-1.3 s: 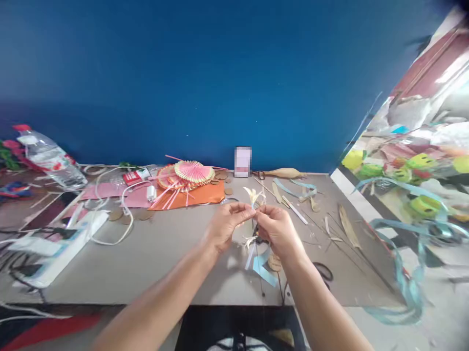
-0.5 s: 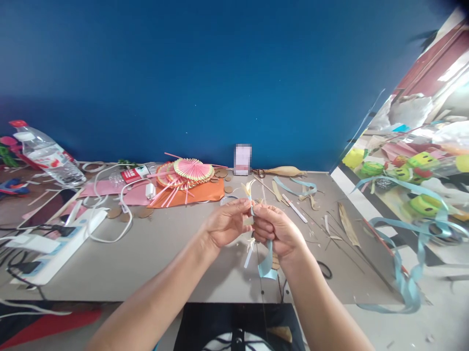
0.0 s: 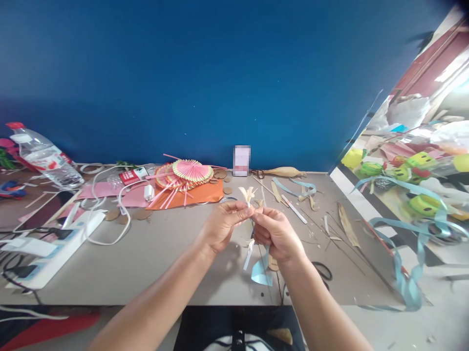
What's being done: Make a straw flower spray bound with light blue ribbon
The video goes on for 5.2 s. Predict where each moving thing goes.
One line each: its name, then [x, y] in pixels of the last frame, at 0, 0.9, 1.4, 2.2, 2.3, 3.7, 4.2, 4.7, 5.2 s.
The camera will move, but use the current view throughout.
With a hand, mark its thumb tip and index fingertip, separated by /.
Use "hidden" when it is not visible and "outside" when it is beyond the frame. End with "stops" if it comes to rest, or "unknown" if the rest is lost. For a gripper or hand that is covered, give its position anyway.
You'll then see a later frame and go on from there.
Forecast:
straw flower stem with light blue ribbon: [250, 206] [257, 213] [258, 213] [254, 216] [254, 216] [255, 215] [257, 217] [256, 223] [248, 225]
left hand: [254, 210]/[251, 212] [253, 224]/[255, 223] [261, 227]/[257, 225] [252, 228]/[252, 232] [251, 227]/[252, 233] [248, 225]/[253, 218] [252, 222]/[253, 225] [256, 233]/[250, 237] [248, 229]/[245, 235]
right hand: [253, 211]/[259, 222] [259, 215]/[263, 222] [261, 213]/[262, 219] [257, 218]/[258, 223] [257, 218]/[257, 221] [253, 216]/[259, 221] [256, 220]/[262, 221] [254, 232]/[259, 231] [251, 231]/[253, 232]

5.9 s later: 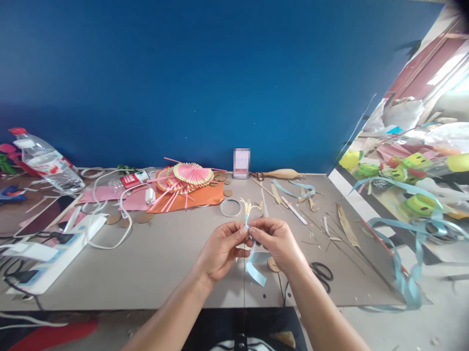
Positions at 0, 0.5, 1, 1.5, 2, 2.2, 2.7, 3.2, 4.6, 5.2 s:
straw flower stem with light blue ribbon: [247, 225] [250, 222] [252, 220] [247, 219] [244, 220] [244, 220] [245, 217] [248, 214] [213, 212] [240, 215]
small straw flower: [241, 252] [241, 252] [241, 252] [241, 252] [241, 252] [241, 252] [241, 252] [241, 252] [241, 252] [250, 206]
left hand: [249, 229]/[247, 236] [252, 226]/[250, 230] [253, 227]/[249, 222] [250, 219]/[246, 221] [246, 216]/[243, 222] [247, 217]/[245, 222] [248, 214]/[247, 218] [252, 213]/[249, 214] [214, 208]/[213, 206] [241, 218]/[238, 216]
right hand: [250, 229]/[248, 228] [253, 224]/[251, 222] [254, 222]/[256, 224] [248, 223]/[247, 227] [249, 222]/[254, 227] [248, 222]/[252, 227] [247, 220]/[250, 228] [249, 216]/[252, 224] [253, 249]/[252, 252] [247, 215]/[250, 220]

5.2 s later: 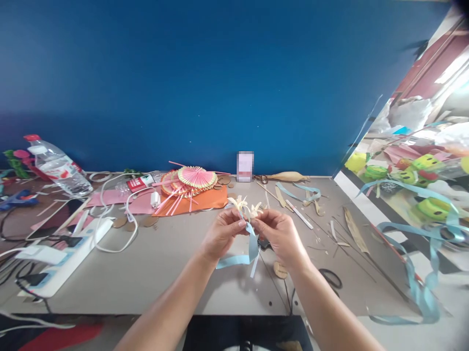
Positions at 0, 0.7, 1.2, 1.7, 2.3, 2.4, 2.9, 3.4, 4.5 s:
small straw flower: [254, 211] [262, 210] [258, 212] [266, 212] [258, 214] [259, 215] [260, 214] [258, 216] [253, 213]
left hand: [246, 223]/[243, 221] [251, 225]/[247, 225] [253, 225]/[248, 225] [253, 227]/[251, 227] [254, 227]/[250, 228] [254, 228]/[250, 229] [257, 231]/[252, 233] [256, 229]/[250, 230] [255, 223]/[248, 224]
right hand: [251, 220]/[254, 225] [258, 219]/[260, 223] [256, 221]/[256, 225] [262, 220]/[264, 226] [257, 225]/[256, 228] [258, 223]/[258, 228] [262, 223]/[260, 228] [260, 226]/[260, 230] [257, 233]/[253, 231]

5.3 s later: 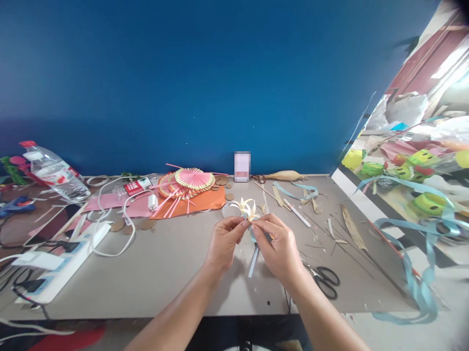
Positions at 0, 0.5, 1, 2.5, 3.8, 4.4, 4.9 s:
straw flower stem with light blue ribbon: [248, 222] [250, 224] [252, 223] [258, 207] [260, 210] stops
small straw flower: [251, 214] [255, 215] [258, 213] [263, 195] [270, 202] stops
left hand: [249, 222]/[246, 223] [252, 224]/[250, 229] [254, 224]/[254, 229] [258, 207]/[257, 216] [260, 210]/[259, 222] [259, 210]/[257, 223] [258, 209]/[258, 217]
right hand: [256, 228]/[246, 227] [255, 226]/[258, 230] [256, 221]/[261, 230] [261, 205]/[263, 208] [266, 208]/[267, 213] [264, 210]/[263, 210] [262, 217]/[265, 219]

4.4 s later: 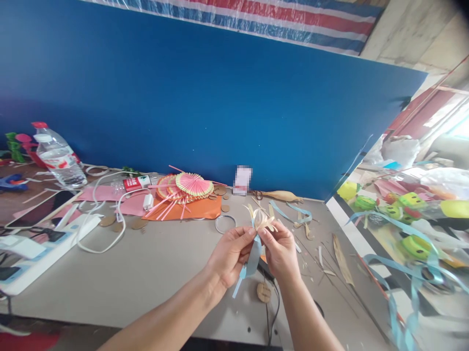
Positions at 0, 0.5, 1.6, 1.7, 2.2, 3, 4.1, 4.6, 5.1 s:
small straw flower: [266, 222] [264, 221] [268, 229] [269, 231] [270, 233] [273, 242] [271, 242] [270, 240] [263, 228]
left hand: [255, 230]/[252, 242] [255, 228]/[253, 236] [256, 231]/[255, 240] [257, 232]/[255, 242] [257, 233]/[255, 244] [260, 239]/[257, 249] [258, 234]/[255, 246] [256, 236]/[253, 245] [253, 231]/[250, 236]
right hand: [260, 230]/[259, 229] [258, 237]/[259, 239] [263, 240]/[262, 249] [260, 244]/[263, 249] [270, 243]/[265, 250] [265, 252]/[270, 251] [262, 247]/[263, 247] [267, 242]/[271, 245] [266, 237]/[265, 237]

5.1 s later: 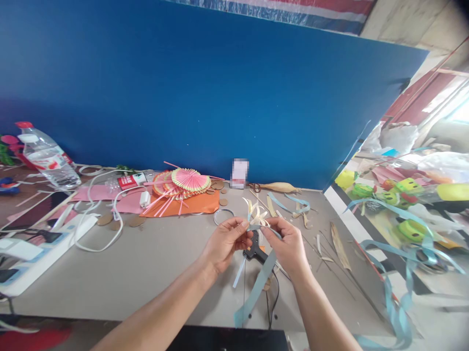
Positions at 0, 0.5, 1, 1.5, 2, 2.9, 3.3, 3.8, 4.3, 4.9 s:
straw flower stem with light blue ribbon: [249, 225] [254, 228] [254, 231] [246, 224] [252, 230] [251, 229] [254, 232] [258, 236] stops
small straw flower: [259, 219] [266, 224] [265, 228] [258, 221] [263, 225] [265, 227] [268, 233] [271, 243] [271, 246] [268, 242]
left hand: [249, 223]/[247, 228] [253, 229]/[251, 235] [254, 232]/[250, 241] [245, 224]/[243, 230] [252, 227]/[253, 235] [251, 227]/[250, 236] [253, 232]/[251, 239] [257, 238]/[253, 245] stops
right hand: [263, 228]/[262, 228] [267, 223]/[266, 224] [260, 228]/[264, 230] [267, 227]/[270, 218] [257, 229]/[258, 228] [259, 237]/[256, 228] [263, 238]/[264, 237] [263, 240]/[264, 245] [271, 236]/[273, 240] [272, 227]/[265, 238]

